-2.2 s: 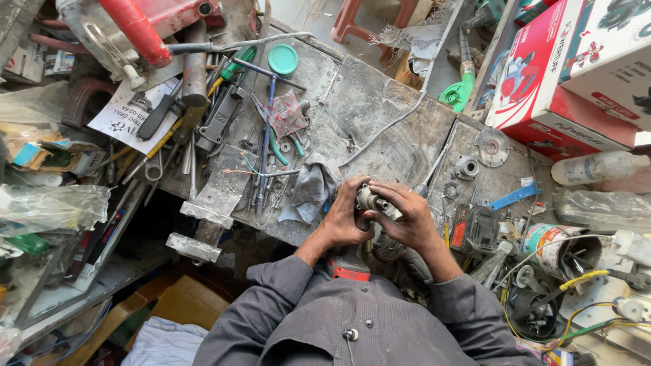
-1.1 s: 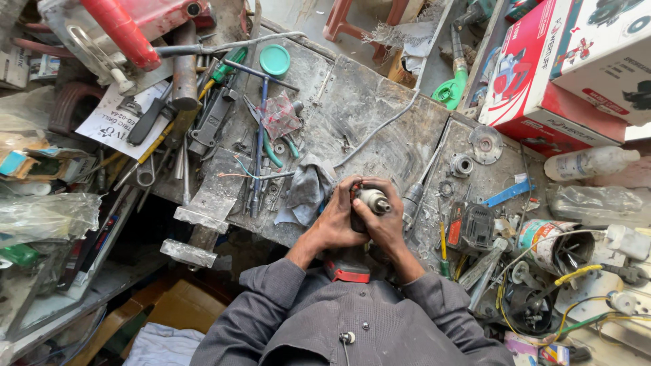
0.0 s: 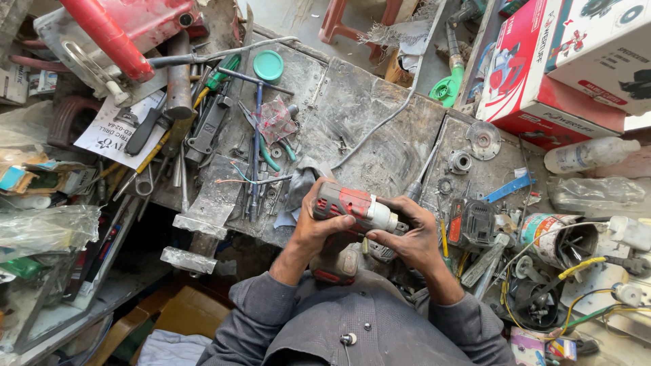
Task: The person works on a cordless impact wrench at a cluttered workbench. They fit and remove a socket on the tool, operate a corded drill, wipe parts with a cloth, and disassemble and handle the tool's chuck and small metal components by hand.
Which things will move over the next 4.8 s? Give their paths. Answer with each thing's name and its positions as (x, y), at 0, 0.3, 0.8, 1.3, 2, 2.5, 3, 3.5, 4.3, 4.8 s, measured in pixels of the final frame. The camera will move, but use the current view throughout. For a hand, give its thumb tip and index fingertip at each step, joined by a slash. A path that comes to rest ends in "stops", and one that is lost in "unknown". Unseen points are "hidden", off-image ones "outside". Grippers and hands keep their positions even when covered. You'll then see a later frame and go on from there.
red and black cordless impact wrench body: (341, 220) (340, 221) (343, 221) (345, 218) (352, 229) (357, 238) (354, 242) (353, 243) (352, 243) (353, 236)
silver metal nose housing: (379, 216) (380, 216) (379, 214) (380, 209) (377, 195) (368, 195) (358, 197) stops
small steel anvil shaft with two lugs: (402, 227) (402, 227) (402, 226) (401, 225) (392, 204) (371, 199) hidden hidden hidden (360, 198)
left hand: (350, 220)/(341, 193) (350, 220)/(343, 196) (350, 213)/(345, 194) (351, 202)/(351, 184) (352, 187)/(339, 172) (382, 203)/(372, 179) (371, 199)/(361, 173) (367, 200)/(360, 177) (363, 204)/(361, 187) (372, 217)/(364, 182)
right hand: (369, 237)/(378, 202) (371, 235)/(376, 204) (373, 230)/(381, 203) (375, 225)/(383, 206) (367, 198)/(386, 191) (353, 202)/(374, 184) (341, 203)/(347, 193) (338, 197)/(345, 199) (336, 195)/(346, 201) (384, 185)/(375, 176)

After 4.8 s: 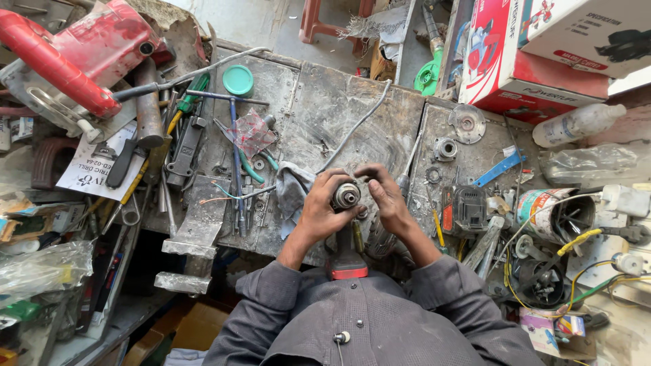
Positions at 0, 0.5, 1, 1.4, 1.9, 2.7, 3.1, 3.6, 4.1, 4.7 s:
red and black cordless impact wrench body: (346, 236) (335, 226) (330, 224) (330, 226) (330, 225) (334, 226) stops
silver metal nose housing: (347, 195) (326, 193) (317, 188) (321, 188) (318, 188) (322, 187) stops
small steel anvil shaft with two lugs: (349, 197) (314, 197) (302, 191) (307, 191) (304, 191) (311, 190) (315, 191) stops
small screwdriver with yellow-green handle: (358, 235) (351, 224) (344, 214) (345, 211) (347, 209) (359, 209) (355, 183) (350, 176) (351, 178) (355, 206)
left hand: (362, 214)/(350, 181) (334, 210)/(326, 178) (325, 206)/(317, 172) (327, 202)/(320, 173) (327, 200)/(317, 173) (330, 199)/(322, 174) (333, 199)/(325, 173) stops
right hand: (369, 182)/(360, 173) (349, 230)/(358, 217) (342, 215)/(344, 204) (338, 210)/(345, 199) (336, 204)/(341, 196) (348, 203)/(354, 196) (345, 183)/(347, 172) (340, 179)/(338, 173) (339, 180)/(337, 172) (348, 207)/(350, 196)

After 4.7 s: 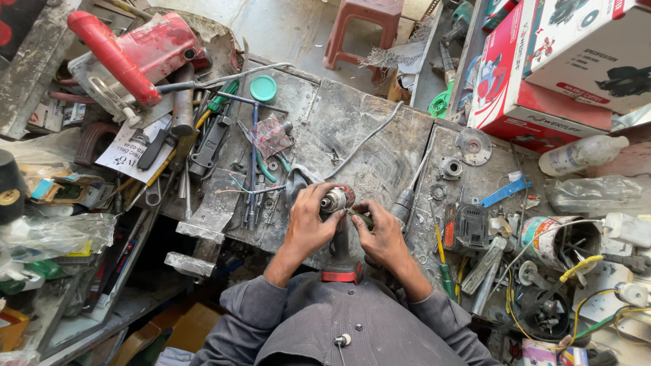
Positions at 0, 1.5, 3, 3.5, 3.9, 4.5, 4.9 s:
red and black cordless impact wrench body: (341, 236) (340, 243) (340, 244) (342, 244) (349, 248) stops
silver metal nose housing: (335, 198) (333, 204) (334, 202) (340, 200) (356, 201) stops
small steel anvil shaft with two lugs: (325, 202) (323, 210) (325, 207) (340, 204) (364, 202) stops
small screwdriver with yellow-green handle: (362, 217) (360, 189) (361, 188) (360, 193) (366, 189) (371, 193) (371, 198)
left hand: (341, 212)/(334, 184) (343, 215)/(328, 191) (345, 216)/(330, 190) (349, 216)/(330, 185) (369, 219)/(341, 178) (366, 202)/(356, 180) (367, 203)/(356, 182)
right hand: (355, 218)/(358, 208) (350, 195)/(349, 192) (352, 194)/(350, 190) (339, 220)/(345, 184) (347, 221)/(350, 186) (357, 217)/(353, 188) (350, 216)/(352, 191)

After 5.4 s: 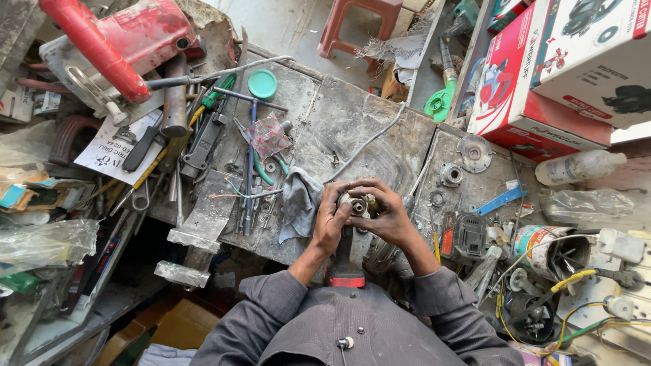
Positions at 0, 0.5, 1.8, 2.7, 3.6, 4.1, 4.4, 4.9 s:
red and black cordless impact wrench body: (346, 247) (342, 247) (355, 250) (349, 245) (346, 237) (344, 242) (347, 242) (357, 218)
silver metal nose housing: (355, 205) (351, 204) (346, 203) (348, 201) (375, 192) (376, 188) (382, 188) (390, 208)
small steel anvil shaft with two lugs: (359, 207) (358, 209) hidden (352, 203) (403, 193) (391, 198) (384, 201) (372, 207)
small screwdriver with yellow-green handle: (371, 201) (371, 215) (352, 224) hidden hidden hidden hidden hidden
left hand: (351, 208)/(352, 186) (337, 207)/(350, 188) (351, 196)/(350, 192) (319, 184)/(347, 174) (332, 184)/(350, 175) (359, 200)/(359, 186) (368, 196)/(362, 186) (379, 213)/(370, 200)
right hand: (349, 221)/(351, 194) (348, 222)/(350, 196) (356, 220)/(356, 227) (338, 224)/(343, 183) (369, 202)/(375, 174) (397, 175)/(374, 172) (406, 175)/(380, 174) (420, 201)/(389, 202)

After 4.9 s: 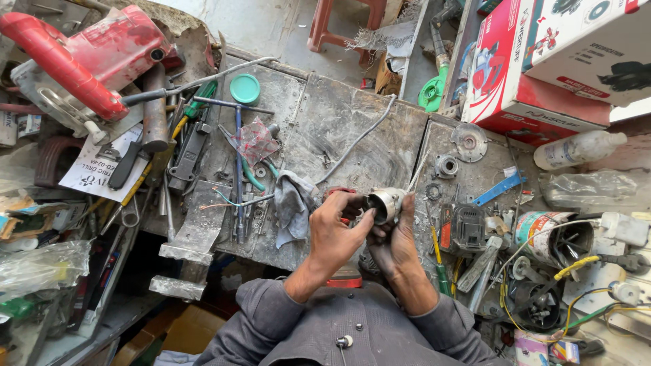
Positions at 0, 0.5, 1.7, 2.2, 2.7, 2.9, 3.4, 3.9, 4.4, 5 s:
silver metal nose housing: (384, 205) (385, 233) (405, 240) (397, 242) stops
small steel anvil shaft with two lugs: (364, 206) (367, 235) (330, 257) (338, 265) (347, 271) (347, 269) (350, 268) (353, 274) (349, 263) (340, 252)
left hand: (372, 211)/(362, 199) (374, 242)/(365, 229) (334, 264)/(332, 250) (347, 275)/(341, 255) (350, 281)/(346, 256) (351, 280)/(343, 255) (353, 280)/(339, 259) (359, 283)/(340, 266) (344, 268)/(342, 249) (325, 246)/(333, 247)
right hand: (415, 196)/(383, 198) (419, 222)/(388, 233) (430, 227)/(394, 228) (420, 227)/(383, 231) (417, 227)/(378, 230) stops

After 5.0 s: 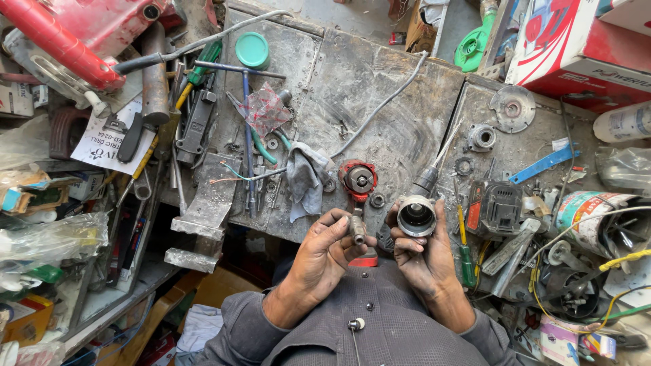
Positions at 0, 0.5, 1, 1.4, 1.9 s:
small steel anvil shaft with two lugs: (357, 227) (356, 222) (366, 236) (363, 239) (352, 230)
left hand: (342, 220)/(350, 221) (342, 217)/(356, 222) (370, 248)/(355, 225) (368, 249)/(355, 229) (356, 235)/(361, 223)
right hand: (444, 198)/(399, 203) (443, 198)/(400, 201) (444, 198)/(400, 201) (443, 201)/(407, 205) (428, 213)/(390, 214)

